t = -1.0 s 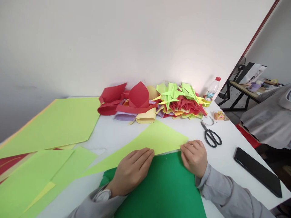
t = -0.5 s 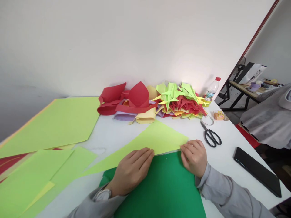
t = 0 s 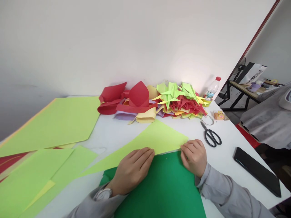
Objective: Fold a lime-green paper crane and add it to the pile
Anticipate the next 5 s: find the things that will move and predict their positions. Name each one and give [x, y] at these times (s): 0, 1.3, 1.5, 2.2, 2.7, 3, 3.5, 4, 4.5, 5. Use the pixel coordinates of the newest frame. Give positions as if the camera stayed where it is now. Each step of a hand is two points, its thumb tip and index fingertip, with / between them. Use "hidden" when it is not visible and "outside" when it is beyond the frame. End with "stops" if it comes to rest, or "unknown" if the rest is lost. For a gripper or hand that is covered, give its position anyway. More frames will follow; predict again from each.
folded lime-green paper: [150, 139] [150, 139] [153, 141] [164, 143] [166, 141] [169, 139] [174, 138] stops
left hand: [150, 160]/[155, 156] [149, 160]/[156, 156] [155, 164]/[161, 159] [162, 167]/[167, 163] [157, 162]/[163, 159] [151, 158]/[155, 154] [143, 151]/[148, 149] [133, 143]/[137, 142] [125, 140]/[128, 138] [121, 139]/[124, 136]
right hand: [182, 149]/[180, 149] [183, 147]/[180, 144] [172, 159]/[169, 154] [170, 162]/[167, 162] [175, 159]/[170, 158] [177, 155]/[173, 154] [178, 154]/[174, 153] [179, 153]/[175, 152] [180, 152]/[176, 150] [181, 151]/[177, 149]

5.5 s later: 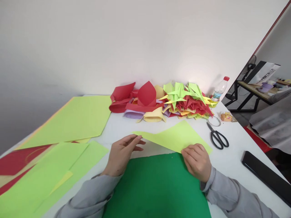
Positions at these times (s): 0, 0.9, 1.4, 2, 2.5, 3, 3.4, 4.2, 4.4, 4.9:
folded lime-green paper: [177, 138] [177, 138] [177, 138] [168, 172] [181, 186] [188, 183] stops
left hand: [144, 136]/[143, 139] [144, 137]/[146, 136] [144, 138]/[148, 138] [143, 141]/[142, 148] [160, 139]/[160, 140] [174, 134]/[174, 136] [174, 135]/[174, 137] [175, 136]/[173, 137] [175, 136]/[173, 137] [173, 135]/[170, 136]
right hand: [184, 155]/[180, 154] [179, 163]/[175, 162] [179, 161]/[176, 161] [189, 149]/[185, 141] [188, 149]/[181, 157] [181, 148]/[185, 154] [180, 149]/[185, 156] stops

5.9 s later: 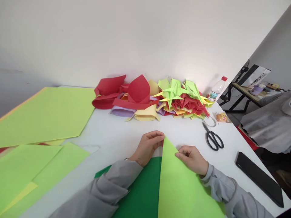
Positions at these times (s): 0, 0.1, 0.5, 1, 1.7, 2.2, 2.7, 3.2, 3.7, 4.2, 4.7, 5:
folded lime-green paper: [182, 191] [182, 191] [183, 191] [182, 191] [182, 191] [182, 191] [182, 192] [182, 192] [182, 192] [182, 191] [176, 195] [176, 192]
left hand: [167, 137]/[164, 138] [167, 138]/[164, 138] [167, 137]/[164, 138] [165, 133]/[164, 138] [167, 136]/[165, 138] [167, 137]/[165, 138] [168, 139]/[166, 138] [168, 135]/[166, 140] [168, 138]/[165, 138] [174, 142]/[168, 146] [175, 144]/[170, 149] [175, 144]/[170, 148]
right hand: [175, 154]/[179, 159] [175, 154]/[179, 159] [175, 155]/[179, 160] [175, 155]/[179, 160] [174, 155]/[179, 160] [175, 154]/[179, 160] [175, 153]/[179, 159] [175, 154]/[179, 159] [175, 153]/[179, 159] [178, 149]/[182, 155] [175, 139]/[174, 138] [169, 138]/[174, 140]

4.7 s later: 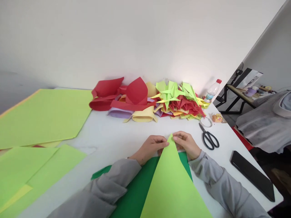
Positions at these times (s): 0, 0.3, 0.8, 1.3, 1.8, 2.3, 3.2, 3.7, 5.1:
folded lime-green paper: [173, 193] [173, 190] [174, 189] [174, 190] [174, 191] [174, 191] [173, 192] [174, 193] [175, 199]
right hand: [172, 138]/[172, 138] [166, 138]/[172, 140] [168, 138]/[169, 139] [169, 138]/[169, 139] [167, 140]/[168, 138] [167, 141]/[170, 140] [170, 137]/[169, 137] [167, 139]/[168, 139] [170, 135]/[171, 135]

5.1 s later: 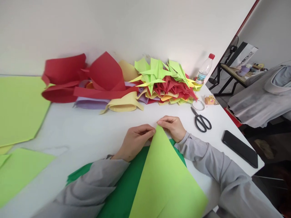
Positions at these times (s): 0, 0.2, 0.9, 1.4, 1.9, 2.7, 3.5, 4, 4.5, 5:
folded lime-green paper: [166, 185] [165, 179] [160, 165] [156, 153] [141, 104] [144, 125] [145, 126] [147, 123] [153, 118] [154, 117]
left hand: [157, 131]/[155, 136] [158, 134]/[156, 139] [154, 128]/[150, 132] [142, 121]/[139, 126] [112, 126]/[101, 132] [150, 145]/[153, 143] [148, 146]/[151, 146] [145, 144]/[147, 145] [121, 132]/[126, 132] [89, 124]/[90, 127]
right hand: [157, 123]/[159, 123] [163, 115]/[164, 116] [163, 118]/[165, 119] [168, 115]/[166, 115] [172, 113]/[166, 120] [154, 135]/[155, 144] [154, 144]/[153, 145] [155, 141]/[154, 142] [165, 130]/[159, 130] [166, 127]/[161, 128]

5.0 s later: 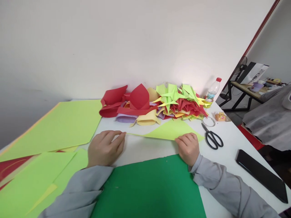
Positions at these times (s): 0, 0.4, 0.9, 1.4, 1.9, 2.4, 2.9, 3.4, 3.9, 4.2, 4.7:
folded lime-green paper: [169, 131] [168, 133] [161, 138] [163, 135] [154, 136] [154, 136] [155, 136] [164, 153] [166, 155] [162, 169] [159, 170]
left hand: [125, 134]/[125, 136] [137, 142]/[140, 142] [162, 156]/[164, 156] [160, 153]/[163, 152] [152, 151]/[158, 151] [153, 152]/[158, 151] [153, 150]/[156, 149] [154, 166]/[164, 160] [152, 163]/[160, 155] [143, 170]/[153, 164] [138, 162]/[148, 157]
right hand: [179, 141]/[175, 141] [176, 144]/[172, 144] [167, 153]/[165, 154] [170, 151]/[168, 151] [178, 146]/[175, 146] [186, 142]/[185, 145] [188, 142]/[185, 141] [196, 138]/[192, 129] [193, 144]/[190, 144] [194, 171]/[188, 170] [188, 166]/[180, 162]

